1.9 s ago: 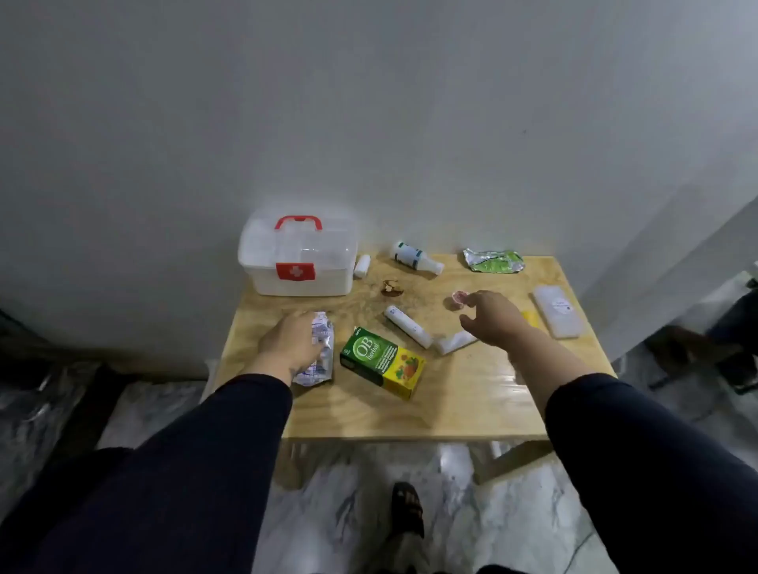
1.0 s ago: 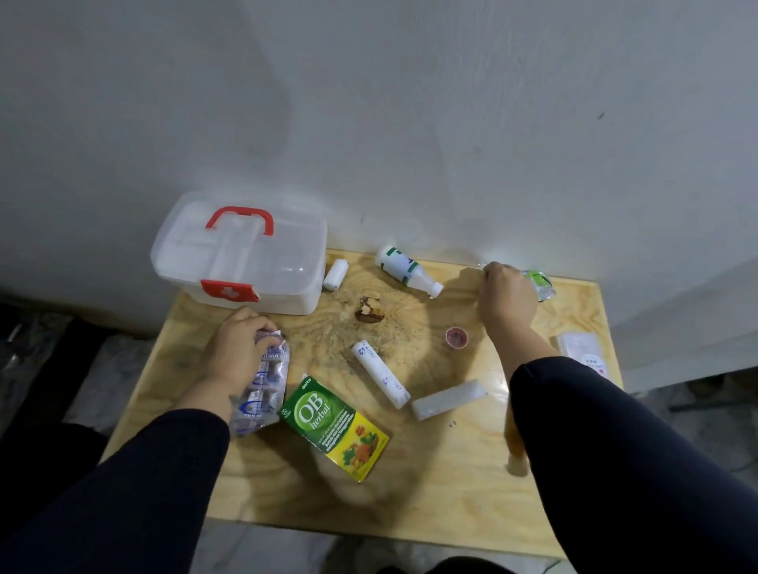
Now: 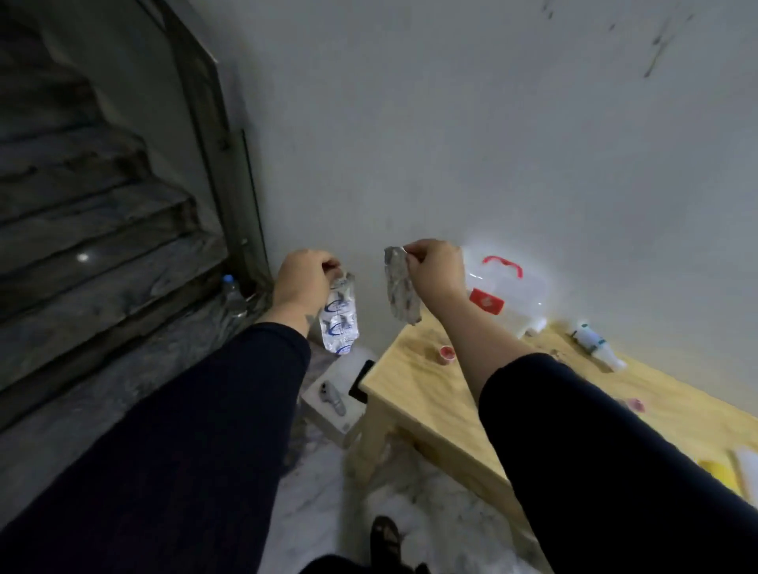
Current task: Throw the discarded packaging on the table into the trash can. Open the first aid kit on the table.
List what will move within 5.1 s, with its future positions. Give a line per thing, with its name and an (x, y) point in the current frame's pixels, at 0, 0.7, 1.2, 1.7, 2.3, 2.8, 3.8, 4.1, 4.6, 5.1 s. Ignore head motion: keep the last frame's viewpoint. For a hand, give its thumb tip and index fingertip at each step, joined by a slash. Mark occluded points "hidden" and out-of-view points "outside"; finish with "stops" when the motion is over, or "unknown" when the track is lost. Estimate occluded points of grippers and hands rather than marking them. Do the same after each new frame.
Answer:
silver and blue blister pack: (339, 315) (216, 376) (226, 408) hidden hidden hidden hidden hidden hidden hidden
green and silver foil packet: (402, 285) (237, 351) (243, 395) hidden hidden hidden hidden hidden hidden hidden
first aid kit with clear lid and red handle: (502, 290) (502, 290) (502, 290) (502, 290) (502, 290) (502, 290) (489, 283) (489, 282) (491, 274) (497, 269)
left hand: (338, 268)/(335, 265) (190, 358)/(197, 354) (211, 405)/(210, 398) (212, 381)/(212, 370) (331, 267)/(343, 259) (452, 290)/(469, 266) (460, 290)/(480, 262) (463, 292)/(483, 259) (485, 245)/(503, 229) (495, 225)/(508, 212)
right hand: (411, 255)/(400, 253) (240, 326)/(229, 329) (243, 382)/(239, 381) (240, 375)/(239, 368) (358, 280)/(362, 267) (489, 302)/(500, 278) (487, 301)/(495, 276) (493, 294)/(498, 272) (534, 288)/(569, 262) (517, 309)/(548, 301)

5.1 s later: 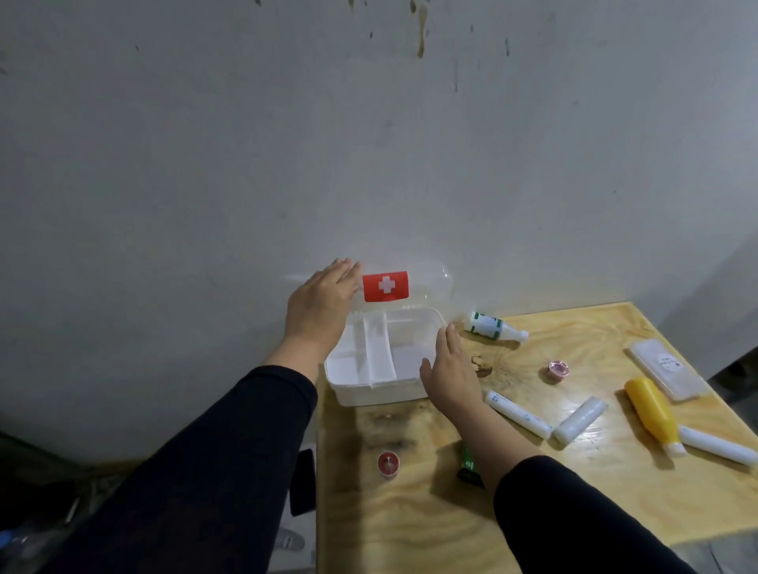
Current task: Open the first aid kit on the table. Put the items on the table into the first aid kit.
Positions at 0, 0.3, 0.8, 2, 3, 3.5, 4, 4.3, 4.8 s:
green and yellow medicine box: (469, 464) (469, 464) (469, 464) (440, 346) (405, 374) stops
flat translucent labelled case: (666, 368) (666, 368) (666, 368) (666, 368) (666, 368) (666, 368) (666, 368) (670, 368) (644, 324)
left hand: (350, 287)/(353, 261) (356, 270)/(350, 237) (374, 336)/(377, 293) (387, 394)/(372, 359) (386, 389)/(372, 359) (505, 383)/(492, 374) (619, 374)/(604, 360) (614, 374)/(600, 360) (589, 360)/(574, 347)
right hand: (425, 356)/(445, 325) (433, 371)/(451, 336) (459, 399)/(483, 364) (459, 349)/(464, 316) (409, 353)/(410, 329) (569, 398)/(563, 378) (702, 406)/(713, 393) (670, 390)/(701, 378) (666, 348)/(670, 334)

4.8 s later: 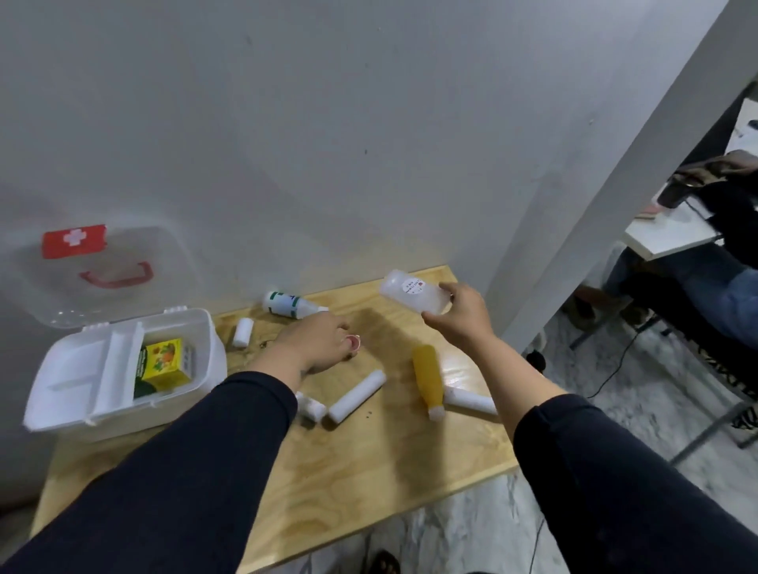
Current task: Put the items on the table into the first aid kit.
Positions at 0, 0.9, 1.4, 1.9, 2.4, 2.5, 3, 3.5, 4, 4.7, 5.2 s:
flat translucent labelled case: (413, 291) (165, 351) (158, 355) stops
white bottle with green label: (291, 305) (291, 305) (291, 305) (275, 306) (301, 308) (298, 308) (269, 301) (178, 326) (186, 344) (183, 335) (183, 335)
left hand: (352, 336)/(351, 321) (133, 410)/(96, 362) (118, 399)/(98, 362) (114, 400)/(91, 360) (102, 404)/(96, 363) (107, 404)/(96, 364) (115, 400)/(95, 361) (114, 399)/(91, 361) (119, 400)/(97, 361) (300, 355)/(306, 334) (365, 399)/(364, 390)
right hand: (427, 314)/(439, 298) (189, 356)/(194, 328) (170, 363)/(165, 331) (260, 317)/(261, 300) (318, 330)/(317, 313) (310, 326)/(311, 311) (255, 276)/(256, 264) (161, 302)/(159, 288) (167, 331)/(169, 312) (361, 338)/(362, 319) (433, 402)/(437, 388)

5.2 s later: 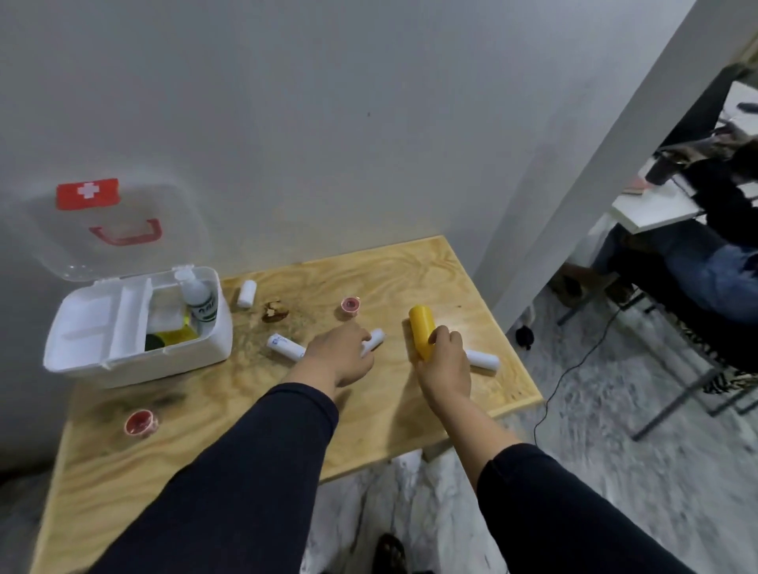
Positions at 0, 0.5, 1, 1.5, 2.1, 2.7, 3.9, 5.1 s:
yellow bottle with white cap: (423, 330) (407, 305) (212, 265) (188, 316) (198, 312) stops
white bandage roll: (372, 341) (372, 341) (372, 341) (372, 341) (372, 341) (372, 341) (350, 362) (144, 280)
white bandage roll: (480, 360) (480, 360) (480, 360) (480, 360) (480, 360) (480, 360) (373, 377) (144, 295)
left hand: (367, 351)/(366, 344) (360, 331)/(359, 315) (199, 314)/(198, 306) (172, 332)/(141, 302) (169, 324)/(153, 301) (314, 320)/(305, 336) (311, 387)/(307, 394) (137, 340)/(115, 305)
right hand: (430, 356)/(434, 343) (406, 279)/(402, 265) (209, 229)/(213, 212) (185, 303)/(185, 286) (215, 297)/(212, 280) (412, 326)/(401, 310) (375, 383)/(353, 364) (129, 293)/(146, 261)

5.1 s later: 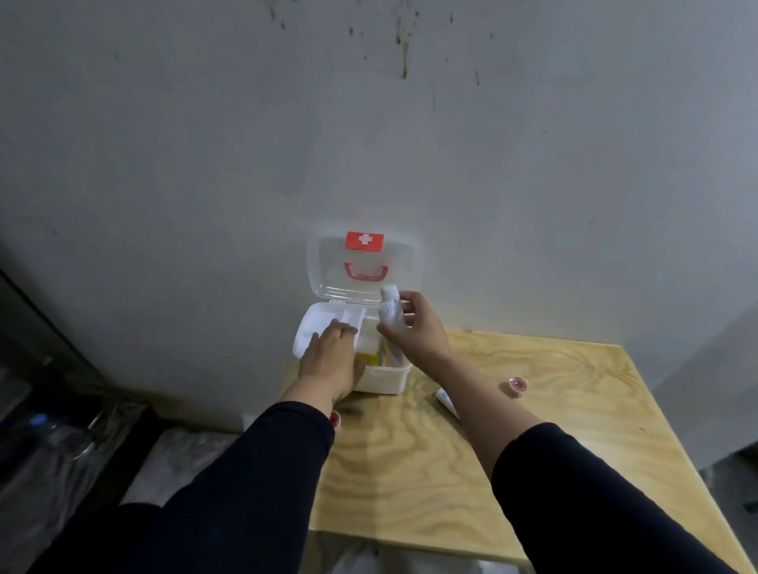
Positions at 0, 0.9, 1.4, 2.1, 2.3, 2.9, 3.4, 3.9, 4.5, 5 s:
white bandage roll with printed label: (447, 401) (448, 401) (449, 400) (426, 358) (419, 346) (397, 305) (336, 324) (347, 335) stops
white bandage roll: (390, 310) (365, 344) stops
white bandage roll: (394, 322) (376, 358) stops
short white gauze roll: (424, 342) (424, 342) (424, 342) (425, 339) (425, 345) (401, 309) hidden hidden (318, 345) (318, 345)
left hand: (362, 353)/(352, 321) (349, 355)/(331, 326) (355, 356)/(336, 323) (353, 357)/(335, 323) (352, 356)/(334, 322) (336, 356)/(306, 312) (331, 356)/(301, 316) (333, 340)/(313, 312) (471, 361)/(461, 351) (483, 394)/(467, 385)
right hand: (380, 317)/(393, 297) (380, 334)/(383, 319) (450, 405)/(445, 393) (424, 336)/(433, 334) (420, 343)/(428, 339) (387, 312)/(393, 297) (325, 320)/(329, 310) (358, 312)/(356, 304) (510, 367)/(499, 355) (516, 387)/(501, 377)

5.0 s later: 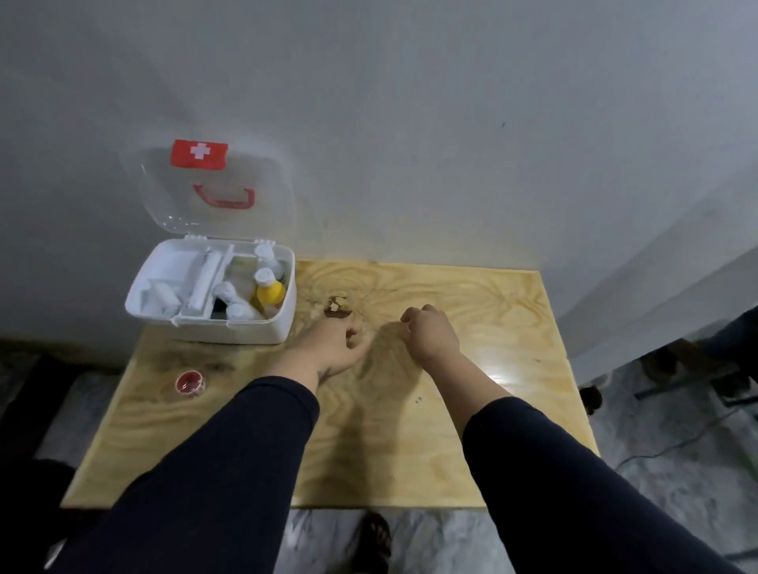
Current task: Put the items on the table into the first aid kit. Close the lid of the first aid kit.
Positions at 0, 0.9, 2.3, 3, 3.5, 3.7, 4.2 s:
first aid kit with clear lid and red handle: (213, 254) (213, 254) (213, 254) (213, 254) (206, 255) (213, 253) (189, 289)
small red tape roll: (189, 382) (186, 383) (176, 234) (173, 267) (176, 268) (176, 268) hidden
left hand: (370, 342)/(360, 330) (146, 429)/(139, 411) (177, 311)/(144, 260) (179, 309)/(148, 263) (184, 313)/(149, 262) (187, 310)/(157, 262) (133, 237)/(127, 211)
right hand: (415, 328)/(403, 316) (183, 376)/(175, 364) (170, 250)/(172, 230) (184, 268)/(178, 252) (221, 172)/(208, 133) (228, 158)/(222, 140) (226, 295)/(209, 266)

